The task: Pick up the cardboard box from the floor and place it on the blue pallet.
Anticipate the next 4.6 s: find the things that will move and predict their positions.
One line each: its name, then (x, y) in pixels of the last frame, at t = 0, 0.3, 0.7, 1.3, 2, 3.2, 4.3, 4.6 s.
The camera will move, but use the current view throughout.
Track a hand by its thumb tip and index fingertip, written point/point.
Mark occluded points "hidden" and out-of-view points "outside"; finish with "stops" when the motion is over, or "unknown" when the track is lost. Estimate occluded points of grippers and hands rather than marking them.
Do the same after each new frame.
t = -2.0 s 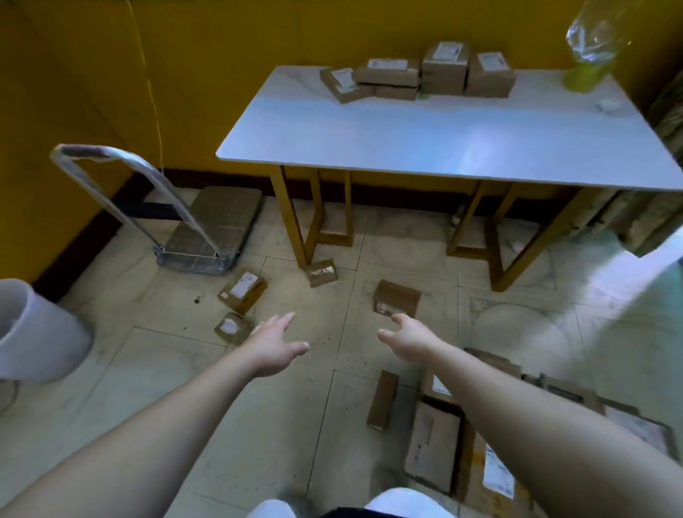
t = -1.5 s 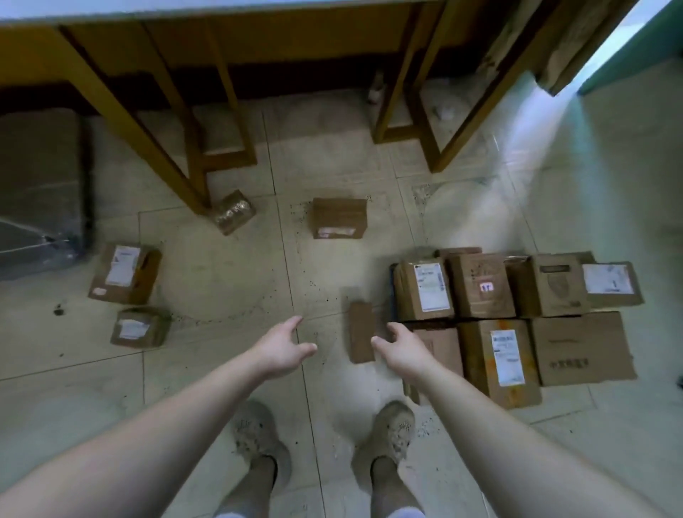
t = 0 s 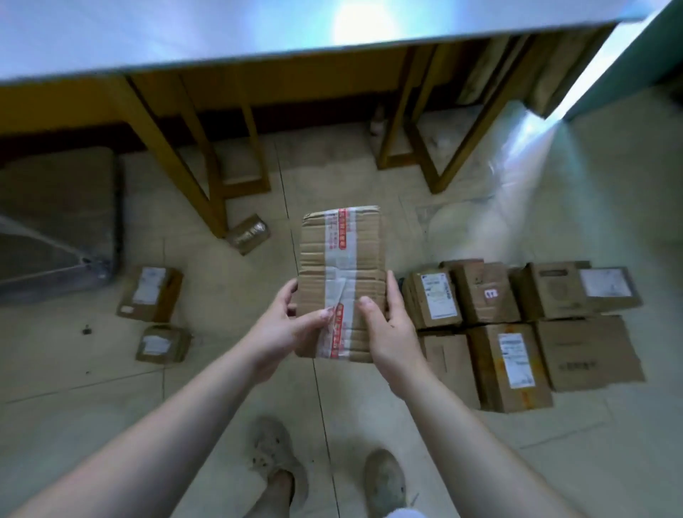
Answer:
cardboard box with red and white tape: (341, 283) (342, 212) hidden hidden hidden (627, 248) (451, 294) (447, 293)
left hand: (333, 314)/(317, 279) (345, 309)/(264, 195) unknown
right hand: (361, 295)/(387, 266) (423, 238)/(428, 156) unknown

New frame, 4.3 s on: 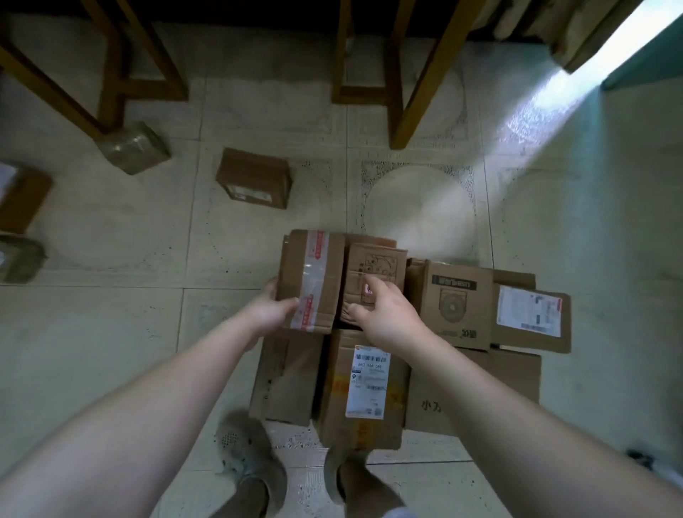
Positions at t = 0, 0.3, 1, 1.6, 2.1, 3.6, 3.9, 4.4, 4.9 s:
labelled cardboard box with yellow tape: (18, 197) (18, 197) (18, 197) (18, 197) (18, 197) outside hidden hidden hidden
left hand: (299, 297)/(278, 278) (181, 298)/(163, 255) unknown
right hand: (348, 300)/(366, 270) (275, 280)/(309, 237) outside outside outside unknown

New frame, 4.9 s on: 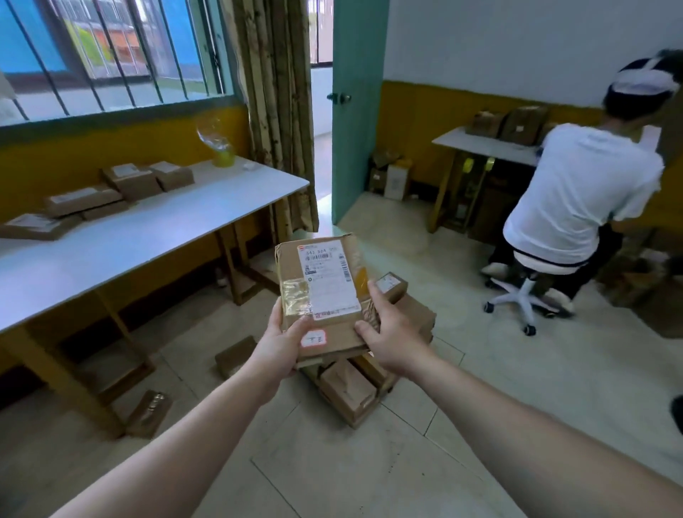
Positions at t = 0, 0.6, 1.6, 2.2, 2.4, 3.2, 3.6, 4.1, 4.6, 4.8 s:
labelled cardboard box with yellow tape: (324, 296) (319, 285) (351, 376) stops
left hand: (308, 311)/(283, 292) (309, 292)/(294, 284) (352, 386)/(338, 386) (341, 380)/(323, 390) (312, 393)/(295, 404) outside outside outside outside outside
right hand: (353, 318)/(369, 274) (346, 284)/(339, 265) (370, 367)/(361, 348) (362, 364)/(354, 342) (342, 368)/(333, 348) (182, 477)/(182, 456) outside/(134, 510) outside outside outside/(22, 510)

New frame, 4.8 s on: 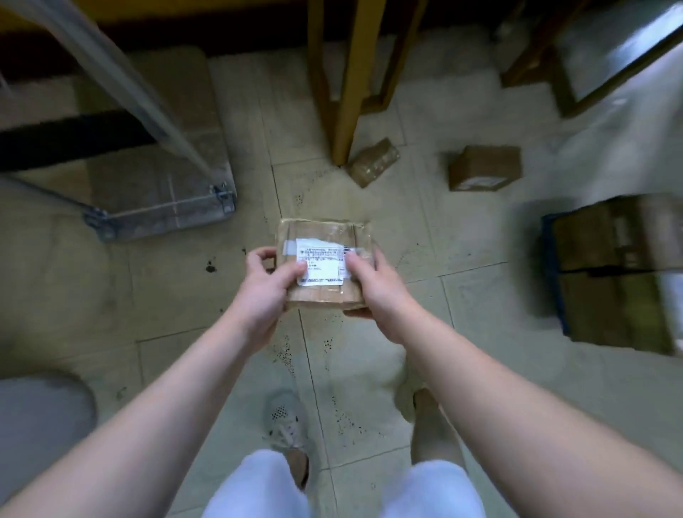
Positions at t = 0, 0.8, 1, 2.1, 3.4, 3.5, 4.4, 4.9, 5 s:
small square taped box with white label: (324, 263) hidden hidden outside outside outside stops

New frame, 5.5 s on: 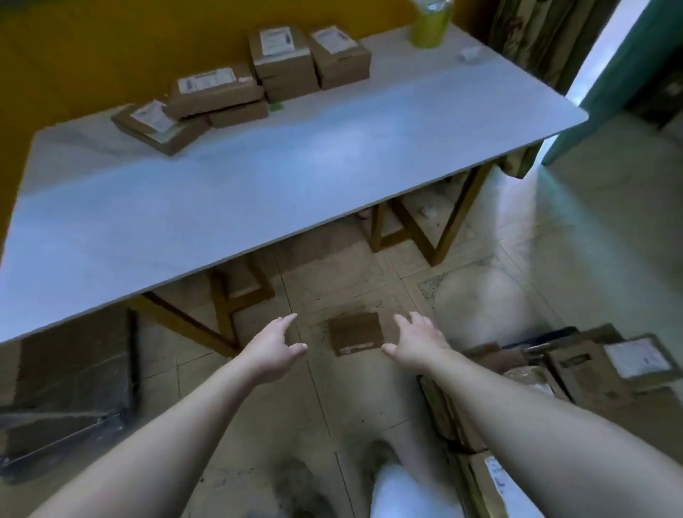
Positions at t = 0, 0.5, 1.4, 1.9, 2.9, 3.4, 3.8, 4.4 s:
brown box with barcode label and red sticker: (355, 332) (356, 332) (337, 352) (325, 339) outside hidden outside outside
left hand: (308, 342)/(296, 310) (343, 339)/(339, 322) (320, 352)/(311, 330) (213, 411)/(218, 404) unknown
right hand: (381, 342)/(396, 311) (367, 341)/(378, 325) (364, 347)/(372, 316) (318, 429)/(401, 371) unknown

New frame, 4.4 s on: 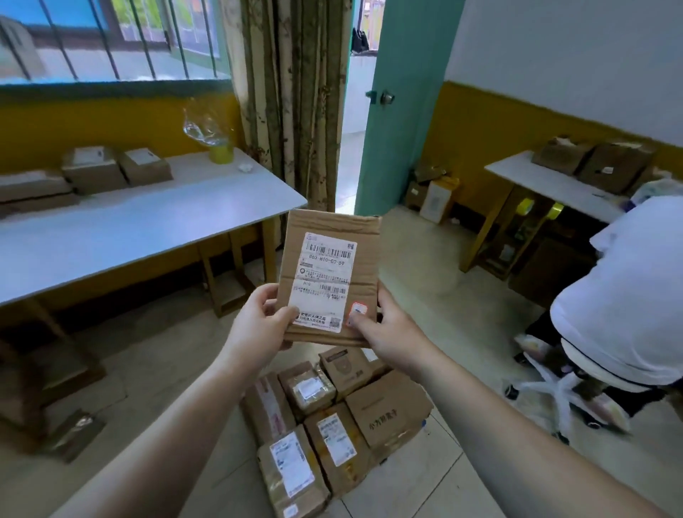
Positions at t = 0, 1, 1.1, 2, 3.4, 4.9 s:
brown box with barcode label and red sticker: (330, 278) (369, 299) (383, 298) (440, 342) (415, 377) hidden
left hand: (295, 303)/(287, 283) (361, 326)/(332, 302) (376, 323)/(346, 300) (444, 359)/(430, 349) (420, 402)/(401, 382) (159, 514)/(99, 480)
right hand: (347, 308)/(350, 275) (394, 315)/(387, 290) (410, 309)/(403, 287) (460, 365)/(447, 336) (434, 405)/(423, 373) (262, 419)/(257, 369)

